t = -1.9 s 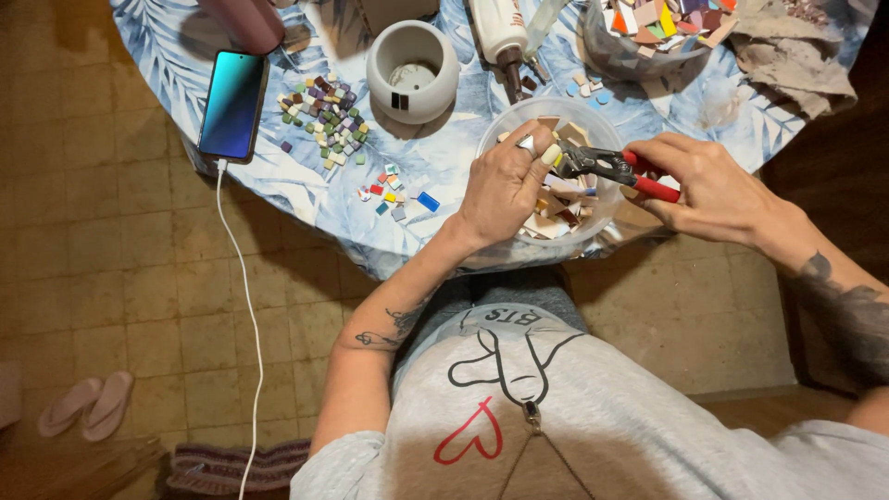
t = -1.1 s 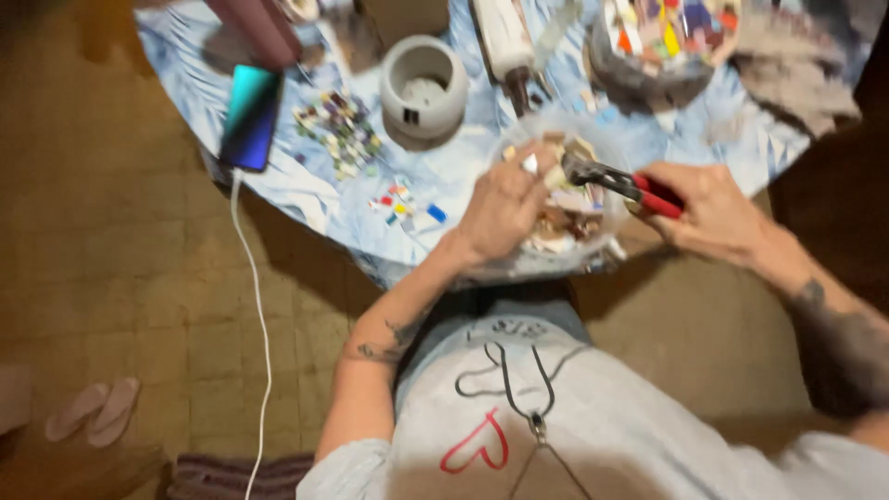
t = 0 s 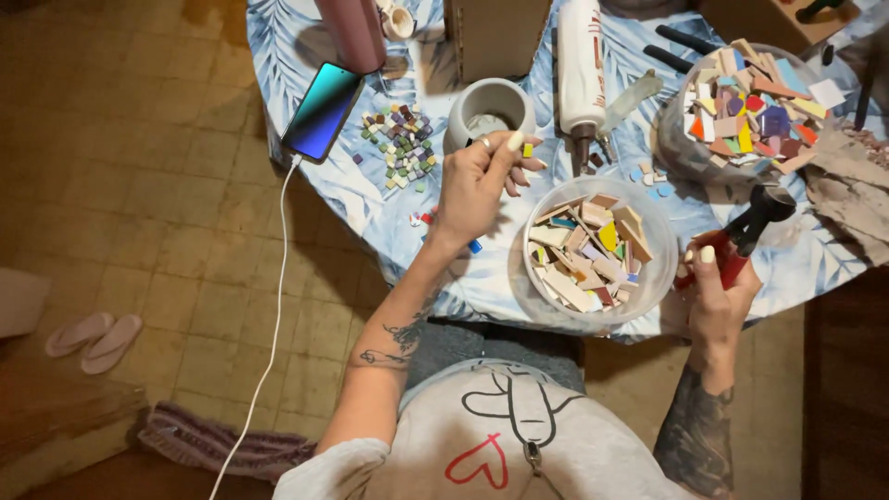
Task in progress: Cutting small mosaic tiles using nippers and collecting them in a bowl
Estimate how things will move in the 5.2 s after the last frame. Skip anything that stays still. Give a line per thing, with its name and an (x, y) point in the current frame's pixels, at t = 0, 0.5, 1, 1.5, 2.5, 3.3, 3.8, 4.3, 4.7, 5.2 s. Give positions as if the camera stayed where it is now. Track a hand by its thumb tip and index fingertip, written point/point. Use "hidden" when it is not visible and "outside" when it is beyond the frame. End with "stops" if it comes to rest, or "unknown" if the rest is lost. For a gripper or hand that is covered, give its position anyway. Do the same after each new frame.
red-handled tile nippers: (740, 236) (750, 236) (723, 236) (745, 234) (739, 230) (730, 241) (762, 234) (770, 233) stops
tiny yellow square tile: (528, 149) hidden hidden hidden (413, 230) stops
left hand: (515, 140)/(537, 141) (518, 161)/(525, 151) (415, 230)/(407, 233) (411, 227)/(406, 229) (580, 212)/(577, 209) (568, 213)/(571, 196) (611, 273)/(600, 256) (596, 232)/(616, 233) (628, 259)/(621, 259) (620, 252)/(624, 244)
right hand: (702, 247)/(694, 245) (701, 248)/(700, 242) (686, 256)/(690, 243) (704, 248)/(704, 243) (697, 252)/(694, 238) (694, 260)/(692, 241) (715, 250)/(708, 237) (718, 246)/(716, 236) (708, 248)/(711, 235) (709, 252)/(714, 237)

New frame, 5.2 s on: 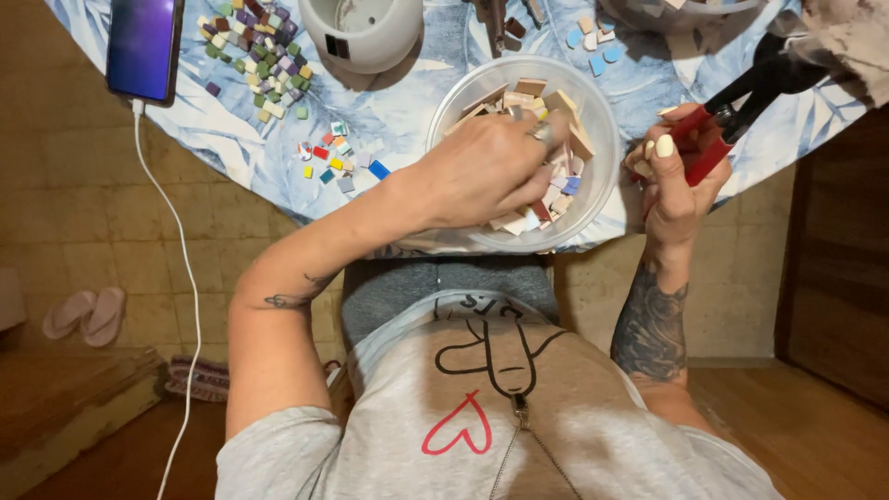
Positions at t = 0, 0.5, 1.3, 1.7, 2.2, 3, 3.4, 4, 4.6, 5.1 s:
red-handled tile nippers: (738, 107) (706, 109) (717, 101) (726, 105) (683, 98) (677, 108) (674, 106) (679, 96) (678, 97) (681, 104)
yellow tile fragment: hidden hidden hidden (573, 175) (556, 144) hidden hidden hidden hidden hidden
left hand: (544, 164)/(548, 153) (539, 149)/(517, 122) (557, 191)/(566, 181) (564, 163)/(577, 166) (539, 133)/(562, 139) (541, 177)/(544, 178) (549, 196)/(548, 188) (549, 195)/(555, 194) (547, 207)/(553, 199) (416, 118)/(407, 115)
right hand: (660, 141)/(669, 117) (641, 143)/(654, 119) (645, 136)/(655, 113) (650, 135)/(662, 112) (630, 138)/(639, 109) (623, 141)/(636, 113) (629, 136)/(639, 112) stops

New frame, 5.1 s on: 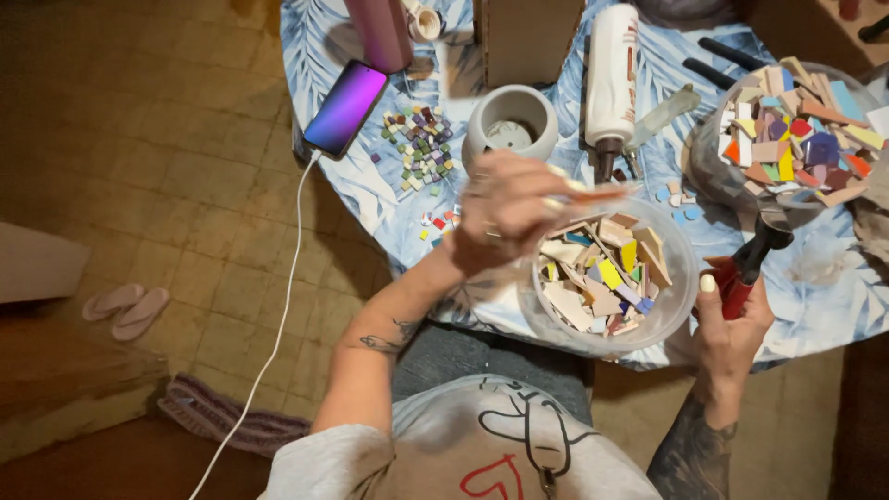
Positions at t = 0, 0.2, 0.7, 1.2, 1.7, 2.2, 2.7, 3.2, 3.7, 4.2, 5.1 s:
red-handled tile nippers: (749, 260) (750, 259) (747, 260) (750, 254) (750, 255) (748, 257) (824, 307) (733, 262) (695, 254) (701, 253) (702, 254)
long orange tile shard: (600, 196) (545, 170) (559, 178) (588, 211) (570, 227) (579, 237) (587, 232) (608, 215) (611, 223) (619, 220) (623, 246)
left hand: (574, 212)/(559, 210) (525, 184)/(477, 195) (534, 191)/(495, 165) (577, 210)/(567, 196) (574, 203)/(575, 184) (582, 242)/(596, 235) (580, 234)/(591, 227) (611, 218)/(627, 215) (625, 231)/(629, 232) (629, 228)/(632, 227) (624, 242)/(625, 242)
right hand: (706, 278)/(710, 263) (707, 281)/(713, 264) (705, 276)/(710, 262) (707, 274)/(711, 260) (708, 275)/(712, 261) (706, 278)/(711, 265) (792, 304)/(782, 292) (747, 297)/(749, 253) (743, 300)/(721, 241) (746, 300)/(729, 240) (734, 296)/(725, 245)

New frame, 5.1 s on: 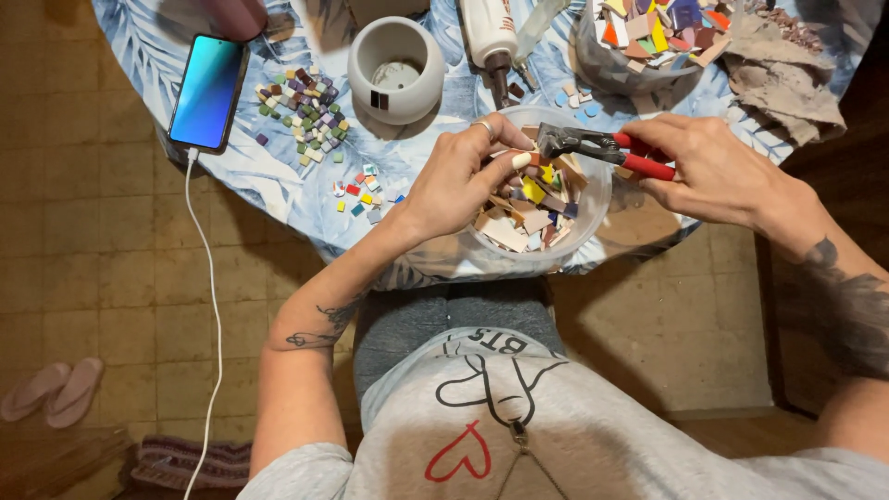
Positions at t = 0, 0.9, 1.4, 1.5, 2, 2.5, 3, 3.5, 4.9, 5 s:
red-handled tile nippers: (604, 147) (602, 155) (600, 154) (597, 154) (604, 148) (583, 163) (628, 127) (625, 123) (603, 167) (603, 169)
long orange tile shard: (525, 157) (522, 159) (517, 152) (512, 152) (508, 150) (518, 156) hidden hidden hidden hidden
small orange tile piece: hidden hidden hidden hidden hidden hidden hidden (557, 177) (534, 166) (535, 167)
left hand: (524, 152)/(527, 153) (525, 157)/(525, 159) (520, 178)/(525, 134) (522, 174)/(531, 129) (518, 152)/(539, 121) (536, 168)/(555, 141) (524, 207)/(541, 131) (549, 183)/(549, 193) (526, 158)/(517, 177) (526, 159)/(521, 175)
right hand: (641, 178)/(622, 132) (631, 179)/(622, 149) (625, 173)/(629, 164) (629, 171)/(628, 162) (631, 169)/(638, 167) (562, 187)/(581, 162) (572, 163)/(589, 154) (556, 166)/(575, 152) (637, 187)/(618, 159) (628, 190)/(617, 159)

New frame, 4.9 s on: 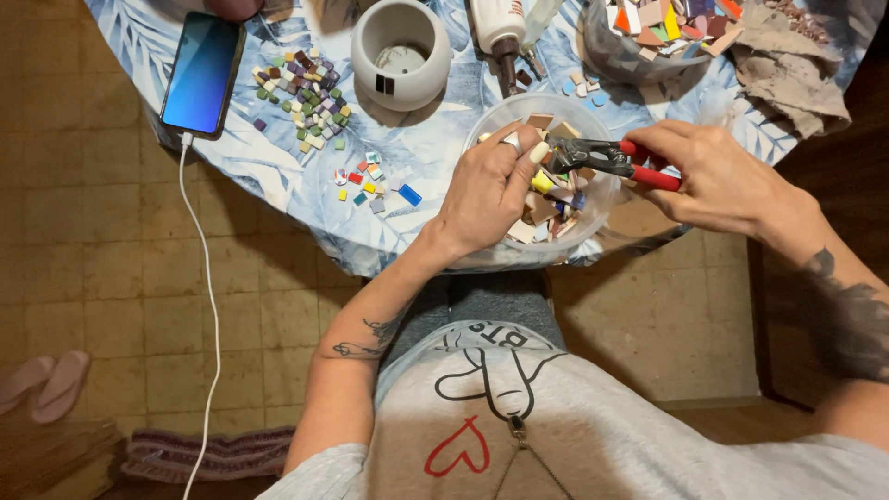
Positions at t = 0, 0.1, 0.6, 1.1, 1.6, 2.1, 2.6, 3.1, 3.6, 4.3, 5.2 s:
red-handled tile nippers: (611, 158) (612, 160) (610, 167) (610, 167) (611, 168) (610, 170) (610, 170) (610, 172) (612, 171) (675, 167) (709, 169)
small orange tile piece: (546, 156) (547, 157) (549, 162) (546, 161) (547, 162) (549, 166) (548, 164) (549, 167) (550, 166) (542, 164) (564, 159)
left hand: (539, 147)/(528, 167) (538, 148)/(532, 165) (541, 151)/(531, 166) (537, 151)/(527, 169) (538, 151)/(528, 169) (541, 154)/(526, 176) (541, 154)/(534, 172) (542, 155)/(526, 178) (543, 156)/(525, 180) (536, 159)/(541, 179) (547, 157)/(571, 144)
right hand: (645, 179)/(627, 151) (637, 182)/(626, 150) (645, 188)/(625, 156) (650, 186)/(635, 167) (638, 193)/(618, 158) (642, 195)/(621, 163) (648, 195)/(624, 167) (646, 194)/(628, 174) (638, 194)/(629, 172) (644, 196)/(639, 181) (624, 197)/(636, 180)

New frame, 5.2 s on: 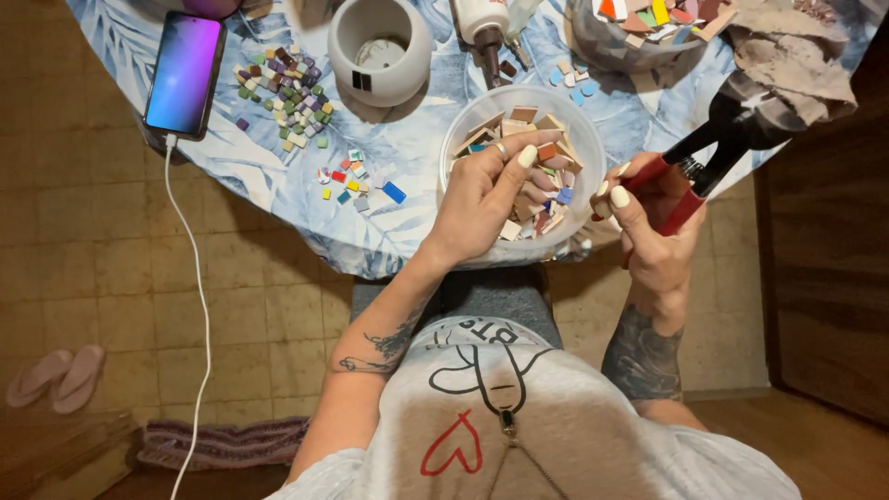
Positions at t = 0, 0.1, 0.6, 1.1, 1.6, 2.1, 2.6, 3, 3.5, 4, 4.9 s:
red-handled tile nippers: (702, 158) (704, 157) (687, 166) (666, 167) (641, 157) (639, 144) (606, 153) (602, 155) (603, 157) stops
small orange tile piece: (547, 151) (552, 153) (549, 154) (575, 160) (562, 179) (524, 160) (531, 145) (530, 145) (529, 149) stops
left hand: (529, 150)/(556, 135) (539, 164)/(556, 141) (552, 161)/(554, 157) (572, 167)/(573, 174) (550, 171)/(552, 192) (518, 147)/(519, 165) (524, 130)/(518, 147) (520, 133)/(514, 146) (521, 136)/(513, 149) (521, 134)/(513, 151) (525, 141)/(525, 153)
right hand: (613, 190)/(625, 172) (614, 191)/(628, 172) (596, 193)/(616, 174) (561, 174)/(602, 161) (547, 195)/(580, 164) (647, 175)/(638, 138) (639, 178)/(621, 146) (638, 177)/(618, 141) (640, 182)/(621, 152) (631, 184)/(613, 145) (637, 183)/(627, 162)

